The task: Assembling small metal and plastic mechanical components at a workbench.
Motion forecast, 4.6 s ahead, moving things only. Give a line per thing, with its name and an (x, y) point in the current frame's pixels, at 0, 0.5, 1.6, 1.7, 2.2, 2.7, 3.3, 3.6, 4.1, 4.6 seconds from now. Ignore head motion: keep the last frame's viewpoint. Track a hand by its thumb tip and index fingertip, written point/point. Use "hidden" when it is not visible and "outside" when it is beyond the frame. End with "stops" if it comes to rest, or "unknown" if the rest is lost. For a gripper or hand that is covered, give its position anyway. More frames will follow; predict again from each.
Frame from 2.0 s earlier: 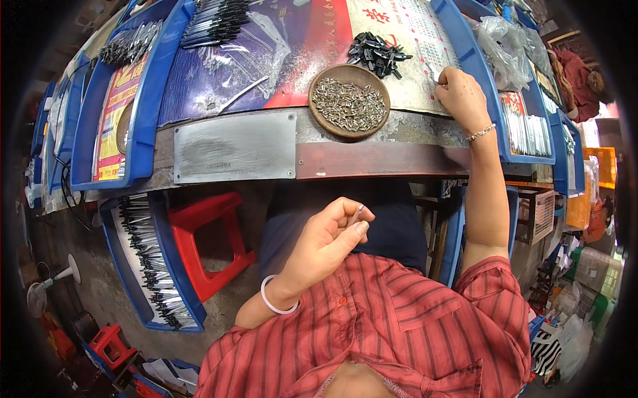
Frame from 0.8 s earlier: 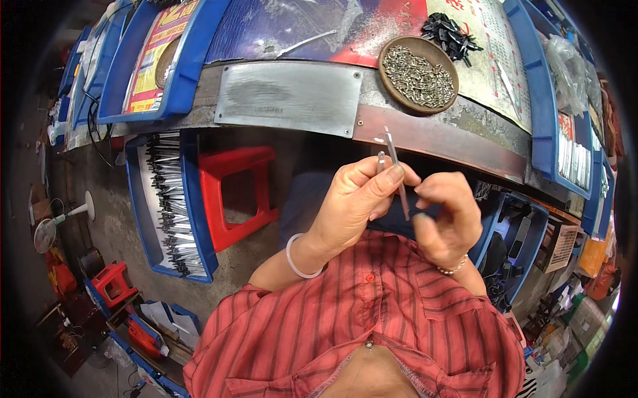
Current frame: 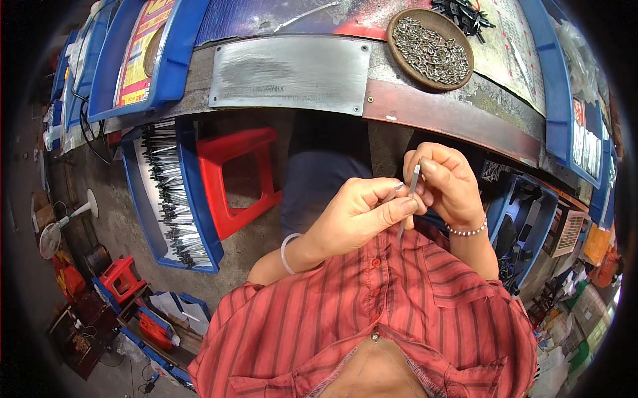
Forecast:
metal compass leg: (393, 193) (398, 190) (394, 205) (393, 203) (396, 196) (399, 179) (412, 176) (414, 177) (422, 187) (403, 201)
metal compass leg with needle tip: (410, 199) (412, 195) (419, 201) (420, 202) (417, 201) (421, 186) (418, 206) (419, 197) (425, 189) (407, 201)
left hand: (411, 203)/(420, 210) (413, 204)/(418, 210) (416, 214)/(419, 218) (416, 213)/(421, 219) (420, 206)/(420, 212) (419, 187)/(420, 199) (409, 184)/(419, 164) (409, 188)/(415, 180) (415, 200)/(418, 195) (419, 188)/(410, 192)
right hand: (421, 167)/(415, 177) (395, 181)/(395, 177) (425, 190)/(420, 187) (427, 186)/(423, 188) (436, 177)/(433, 171) (426, 238)/(415, 223) (427, 189)/(424, 182) (425, 184)/(427, 178) (423, 188)/(429, 182) (418, 163)/(421, 170)

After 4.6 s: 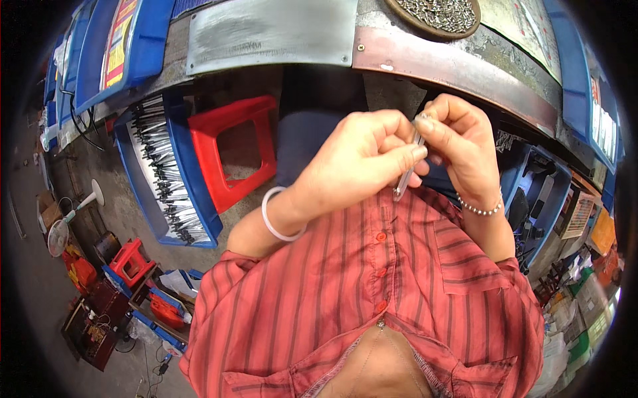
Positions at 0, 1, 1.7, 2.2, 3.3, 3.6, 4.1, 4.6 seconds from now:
metal compass leg: (406, 164) (405, 154) (408, 184) (398, 168) (388, 151) (388, 139) (399, 152) (404, 144)
metal compass leg with needle tip: (410, 164) (411, 155) (414, 186) (404, 171) (395, 152) (395, 140) (404, 155) (410, 146)
black plastic compass head: hidden hidden hidden hidden hidden hidden outside (475, 66)
left hand: (424, 149)/(413, 154) (403, 98)/(425, 130) (399, 159)/(422, 187) (388, 139)/(412, 173) (375, 125)/(403, 154) (372, 112)/(401, 144) (388, 125)/(413, 155) (392, 117)/(418, 146)
right hand: (422, 120)/(425, 129) (422, 98)/(422, 108) outside outside (518, 277)/(511, 277) (520, 3)/outside outside (494, 80)/(495, 64)

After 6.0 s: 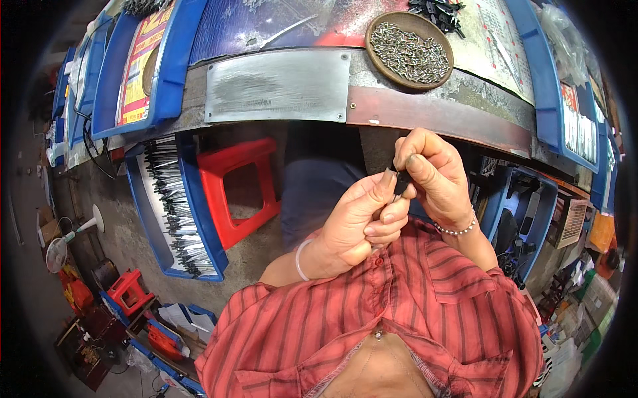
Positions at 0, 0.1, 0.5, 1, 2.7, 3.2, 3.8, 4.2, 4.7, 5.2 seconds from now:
metal compass leg: (385, 204) (386, 201) (387, 196) (386, 169) (383, 165) (384, 163) (385, 160) (389, 172) (389, 183) (403, 189)
metal compass leg with needle tip: (390, 203) (391, 200) (393, 192) (392, 167) (387, 165) (389, 162) (390, 160) (392, 172) (392, 184) (407, 189)
black plastic compass head: (402, 181) (401, 175) (400, 167) (398, 139) (396, 126) (397, 124) (398, 122) (406, 124) (409, 145) (423, 153)
small metal screw: hidden hidden hidden hidden (422, 30) (430, 39) (407, 118) hidden hidden hidden
left hand: (384, 171)/(411, 194) (381, 164)/(409, 189) (383, 158)/(409, 179) (375, 133)/(406, 152) (374, 124)/(405, 144) (374, 121)/(410, 138) (373, 117)/(404, 134) (384, 128)/(407, 131) (386, 139)/(419, 156) (403, 147)/(433, 165)
right hand: (409, 158)/(404, 167) (412, 152)/(406, 159) (403, 136)/(400, 149) (405, 101)/(395, 117) (428, 34)/(423, 32) (440, 40)/(429, 27) (414, 120)/(412, 102) (408, 132)/(406, 109) (426, 166)/(425, 154) (412, 118)/(416, 108)

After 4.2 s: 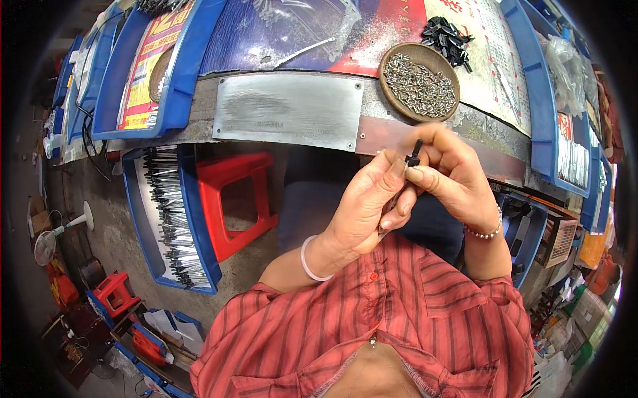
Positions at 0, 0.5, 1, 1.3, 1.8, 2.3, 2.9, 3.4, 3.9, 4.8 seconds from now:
metal compass leg: (393, 202) (393, 213) (405, 218) (405, 214) (399, 211) (394, 215) (380, 208) (381, 221) (381, 214) (383, 202)
metal compass leg with needle tip: (396, 202) (396, 214) (409, 218) (408, 214) (402, 212) (398, 216) (384, 208) (384, 221) (384, 214) (386, 201)
black plastic compass head: (413, 157) (414, 178) (426, 186) (425, 184) (417, 177) (414, 179) (397, 174) (397, 187) (396, 180) (396, 167)
small metal screw: hidden hidden hidden hidden hidden hidden hidden hidden (424, 68) (403, 169)
left hand: (392, 161)/(412, 163) (393, 172)/(422, 188) (408, 179)/(435, 197) (406, 176)/(431, 196) (398, 168)/(427, 187) (394, 173)/(421, 189) (374, 166)/(407, 183) (377, 180)/(404, 197) unknown
right hand: (414, 166)/(413, 143) (425, 195)/(424, 183) (412, 144)/(416, 134) (409, 141)/(412, 131) (409, 138)/(411, 134) (408, 141)/(411, 130) (413, 217)/(416, 209) (431, 90)/(431, 78) (435, 75)/(431, 65) (418, 173)/(411, 153)

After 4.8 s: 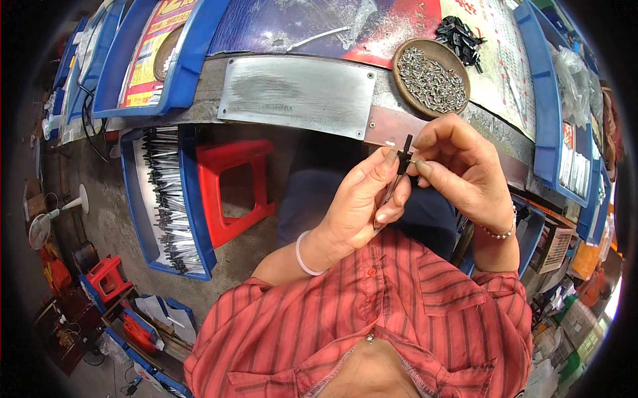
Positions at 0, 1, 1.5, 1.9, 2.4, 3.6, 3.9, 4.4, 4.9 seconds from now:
metal compass leg: (389, 193) (388, 201) (387, 201) (382, 200) outside hidden hidden hidden hidden
metal compass leg with needle tip: (392, 193) (390, 202) (390, 201) (385, 200) outside hidden hidden hidden hidden
black plastic compass head: (404, 159) (407, 158) (406, 167) (419, 65) outside hidden hidden hidden hidden
metal compass leg: (318, 36) (318, 36) (318, 36) (318, 36) (318, 36) (318, 36) (328, 43) (352, 62) (392, 220)
left hand: (385, 151)/(410, 156) (396, 159)/(405, 162) (385, 157)/(414, 177) (389, 166)/(409, 163) (279, 81)/(260, 57) (304, 73)/(303, 61) (338, 46)/(342, 37) (340, 75)/(358, 49) (393, 219)/(406, 208)
right hand: (427, 166)/(421, 146) (418, 167)/(423, 140) (417, 153)/(408, 149) (425, 187)/(407, 163) outside (438, 38)/(441, 30) (423, 203)/(425, 184) (517, 106)/(520, 103) (511, 93)/(513, 89)

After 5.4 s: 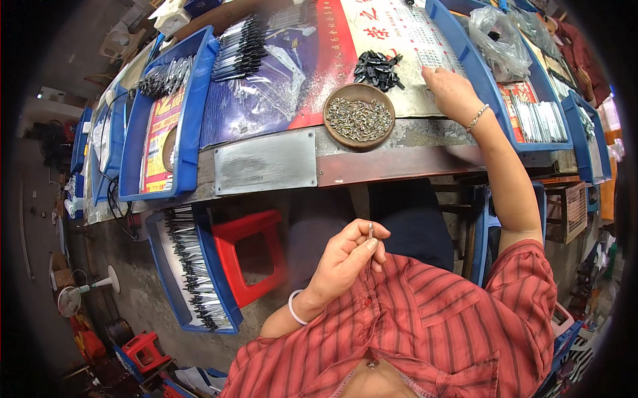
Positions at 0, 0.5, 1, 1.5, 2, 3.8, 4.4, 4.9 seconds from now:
metal compass leg: (370, 242) (366, 213) (339, 212) (357, 234) (348, 233) (369, 224) (364, 242) (362, 236)
metal compass leg with needle tip: (421, 62) (416, 139) (355, 220) (373, 239) (367, 236) (371, 221) (365, 241) (363, 235)
left hand: (373, 242)/(385, 235) (376, 212)/(392, 215) (348, 208)/(363, 216) (375, 233)/(378, 240) (369, 230)/(374, 233) (366, 233)/(369, 231) (368, 227)/(366, 231) (348, 202)/(371, 213)
right hand: (439, 88)/(433, 78) (413, 177)/(410, 162) (384, 217)/(384, 200) (371, 221)/(371, 219) (381, 223)/(377, 209) (367, 221)/(371, 218) (366, 212)/(373, 215) (362, 198)/(371, 205)

